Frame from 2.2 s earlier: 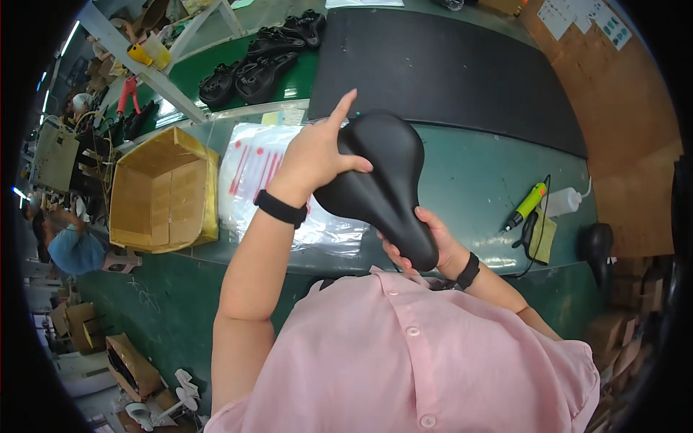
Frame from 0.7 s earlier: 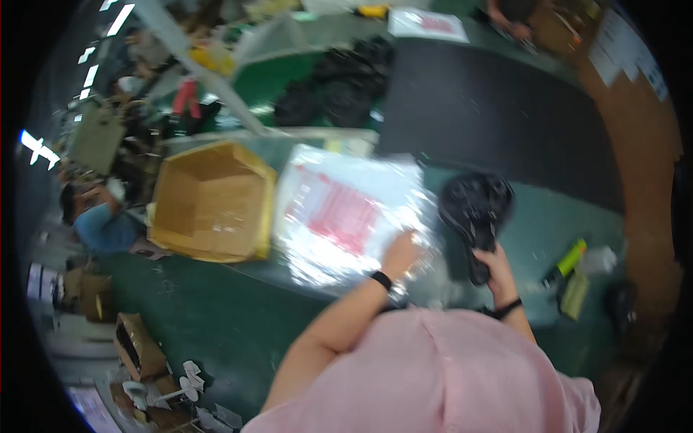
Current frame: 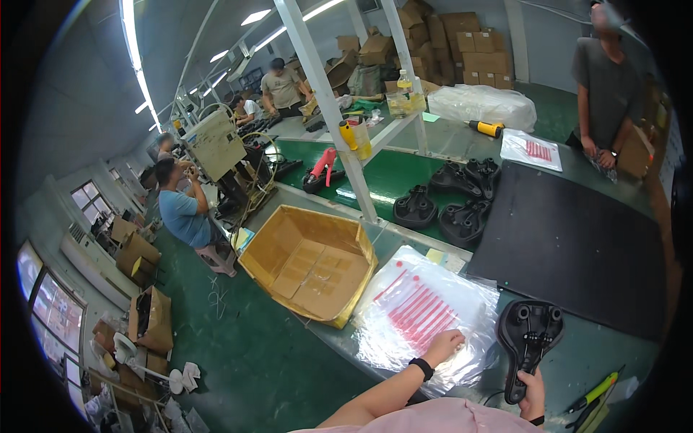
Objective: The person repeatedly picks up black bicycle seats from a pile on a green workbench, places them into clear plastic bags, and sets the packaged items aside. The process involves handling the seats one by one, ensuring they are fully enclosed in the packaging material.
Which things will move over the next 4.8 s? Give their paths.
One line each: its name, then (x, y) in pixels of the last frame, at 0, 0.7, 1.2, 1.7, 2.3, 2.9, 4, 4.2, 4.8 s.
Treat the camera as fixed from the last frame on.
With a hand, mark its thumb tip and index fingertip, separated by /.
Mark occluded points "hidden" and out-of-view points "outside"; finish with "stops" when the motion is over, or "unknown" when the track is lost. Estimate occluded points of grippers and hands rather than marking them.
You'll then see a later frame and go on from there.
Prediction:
black bicycle seat: (528, 339) (502, 321) (451, 335) (472, 333) (612, 249) (618, 204) (618, 204) (618, 204) hidden
black bicycle seat: (463, 222) (463, 222) (463, 222) (463, 222) (463, 222) (456, 213) (548, 351) (540, 355) (502, 320)
clear plastic bag with red print: (429, 323) (432, 338) (428, 358) (479, 321) (610, 248) (618, 204) (618, 204) (618, 204) hidden
left hand: (467, 341)/(460, 345) (421, 321)/(423, 322) (419, 319)/(425, 320) (461, 382)/(472, 376) (452, 360)/(455, 350) (438, 358)/(442, 356) (463, 365)/(466, 349) (460, 354)/(452, 352) (456, 341)/(444, 342)
right hand: (518, 376)/(521, 361) (492, 352)/(500, 337) (475, 360)/(484, 340) (478, 363)/(479, 355) (586, 259)/(586, 257) (488, 220)/(475, 207) (538, 385)/(564, 370) (525, 390)/(548, 376) (496, 356)/(494, 345)

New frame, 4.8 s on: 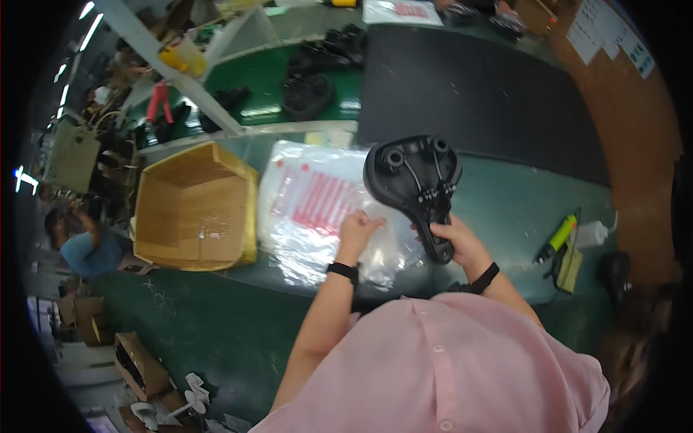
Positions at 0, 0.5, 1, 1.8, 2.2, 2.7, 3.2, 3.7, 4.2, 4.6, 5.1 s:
black bicycle seat: (417, 186) (386, 188) (399, 175) (381, 206) (464, 121) (488, 29) hidden hidden hidden hidden hidden
black bicycle seat: (307, 95) (307, 95) (307, 95) (307, 95) (307, 95) (331, 92) (322, 167) (397, 251) (419, 303) (422, 298) (443, 244)
clear plastic bag with red print: (344, 222) (346, 223) (357, 233) (381, 199) (466, 132) (488, 29) hidden hidden hidden hidden hidden
left hand: (379, 222)/(366, 228) (368, 220)/(370, 219) (346, 210)/(348, 207) (415, 269)/(425, 258) (387, 257)/(392, 241) (346, 257)/(352, 255) (311, 191)/(303, 190) (380, 206)/(387, 182) (412, 251)/(432, 239) (420, 245)/(424, 224) (403, 191)/(407, 189)
right hand: (430, 227)/(421, 214) (396, 223)/(397, 210) (420, 220)/(428, 186) (403, 236)/(403, 226) (481, 128)/(475, 129) (357, 77)/(360, 81) (366, 178)/(370, 181) (459, 254)/(444, 224) (452, 295)/(446, 276) (453, 290)/(446, 272) (494, 258)/(483, 249)

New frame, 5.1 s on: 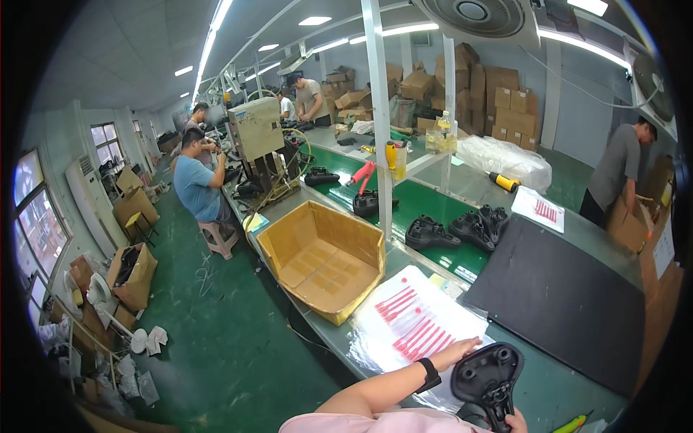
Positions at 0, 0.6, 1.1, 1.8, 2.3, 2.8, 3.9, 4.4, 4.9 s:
black bicycle seat: (488, 381) (518, 395) (517, 393) (480, 330) (489, 334) (450, 347) (568, 243) hidden hidden
black bicycle seat: (430, 233) (430, 233) (430, 233) (430, 233) (430, 233) (430, 233) (450, 238) (462, 254) (519, 363)
clear plastic bag with red print: (426, 340) (426, 340) (425, 349) (424, 343) (424, 353) (425, 356) (569, 246) hidden hidden
left hand: (477, 344)/(478, 347) (440, 364)/(442, 342) (458, 374)/(455, 368) (448, 364)/(445, 362) (404, 336)/(403, 338) (439, 349)/(444, 344) (398, 325)/(400, 304) (398, 304)/(401, 289) (451, 362)/(453, 349)
right hand: (510, 417)/(504, 411) (502, 419)/(492, 417) (503, 415)/(493, 415) (462, 368)/(462, 360) (474, 369)/(488, 358) (451, 385)/(459, 371) (474, 258)/(474, 240) (480, 285)/(489, 273) (501, 400)/(524, 391)

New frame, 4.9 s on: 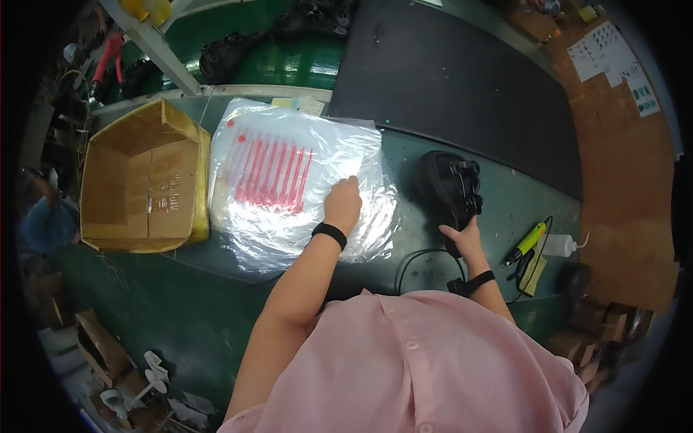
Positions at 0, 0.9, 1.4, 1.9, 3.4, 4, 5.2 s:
black bicycle seat: (450, 191) (427, 179) (324, 216) (345, 179) hidden hidden hidden
black bicycle seat: (306, 21) (306, 21) (306, 21) (306, 21) (340, 96) (452, 204) (333, 162)
clear plastic bag with red print: (303, 189) (305, 195) (313, 206) (361, 180) hidden hidden hidden
clear plastic bag with red print: hidden hidden hidden (293, 186) (293, 186) (303, 189) (305, 200)
left hand: (356, 198)/(350, 182) (332, 192)/(335, 192) (273, 188)/(282, 184) (448, 290)/(461, 272) (340, 173)/(291, 106) (357, 183)/(343, 166) (335, 201)/(336, 199)
right hand: (443, 226)/(464, 206) (425, 220)/(430, 198) (377, 229)/(364, 203) (368, 221)/(382, 197) (394, 129)/(356, 157) (458, 253)/(464, 232) (350, 203)/(342, 187)

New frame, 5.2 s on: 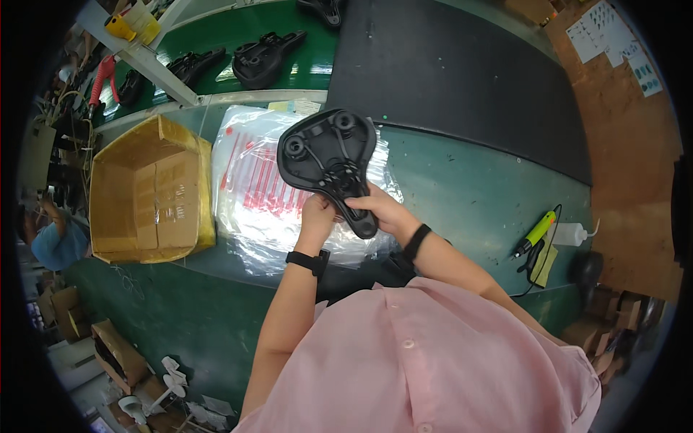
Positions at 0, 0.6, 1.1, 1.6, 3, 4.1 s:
black bicycle seat: (330, 162) (322, 170) (327, 180) (399, 131) hidden hidden
black bicycle seat: (263, 57) (263, 57) (263, 57) (263, 57) (335, 39) (388, 197)
clear plastic bag with red print: (309, 200) (325, 211) (322, 169) (408, 142) hidden hidden
left hand: (337, 201)/(339, 198) (266, 194)/(273, 188) (358, 252)/(367, 241) (504, 267)/(513, 240) (377, 192)/(366, 160) (321, 188)/(326, 196)
right hand: (351, 202)/(343, 186) (374, 207)/(371, 173) (357, 217)/(359, 197) (421, 170)/(420, 160) (426, 111)/(399, 130) (414, 236)/(415, 206)

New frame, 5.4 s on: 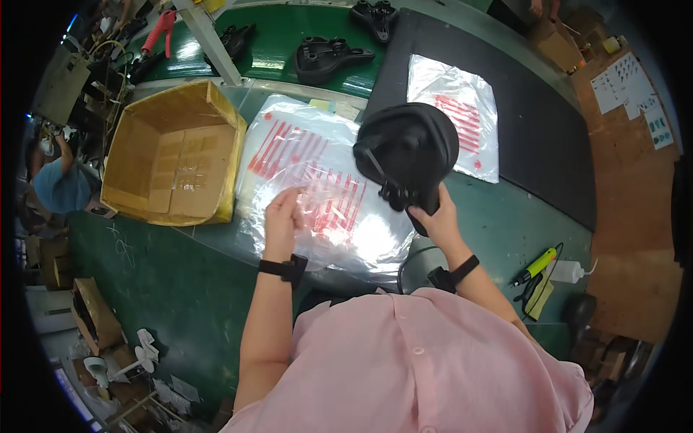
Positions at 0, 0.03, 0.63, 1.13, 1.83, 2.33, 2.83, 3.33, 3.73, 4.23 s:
black bicycle seat: (407, 157) (403, 159) (348, 196) (497, 83) hidden hidden hidden hidden hidden hidden
black bicycle seat: (328, 57) (328, 57) (328, 57) (328, 57) (324, 66) (460, 141) (446, 219) (383, 165) (398, 129) (369, 188)
clear plastic bag with red print: (336, 214) (338, 215) (348, 190) (508, 89) hidden hidden hidden hidden hidden hidden
clear plastic bag with red print: hidden hidden hidden (329, 201) (329, 201) (327, 191) (323, 190) (324, 196) (340, 215) (360, 195)
left hand: (293, 194)/(302, 191) (301, 195)/(310, 191) (352, 241)/(361, 230) (344, 206)/(336, 180) (378, 206)/(369, 175) (359, 202)/(360, 202) (350, 202)/(346, 210) (357, 205)/(359, 205) (290, 193)/(300, 193) (350, 231)/(363, 226)
right hand: (410, 211)/(424, 184) (409, 216)/(422, 188) (373, 241)/(374, 225) (496, 101)/(488, 97) (361, 83)/(366, 65) (488, 200)/(439, 211) (441, 256)/(461, 236) (375, 209)/(374, 196) (400, 194)/(412, 170) (384, 234)/(388, 215)

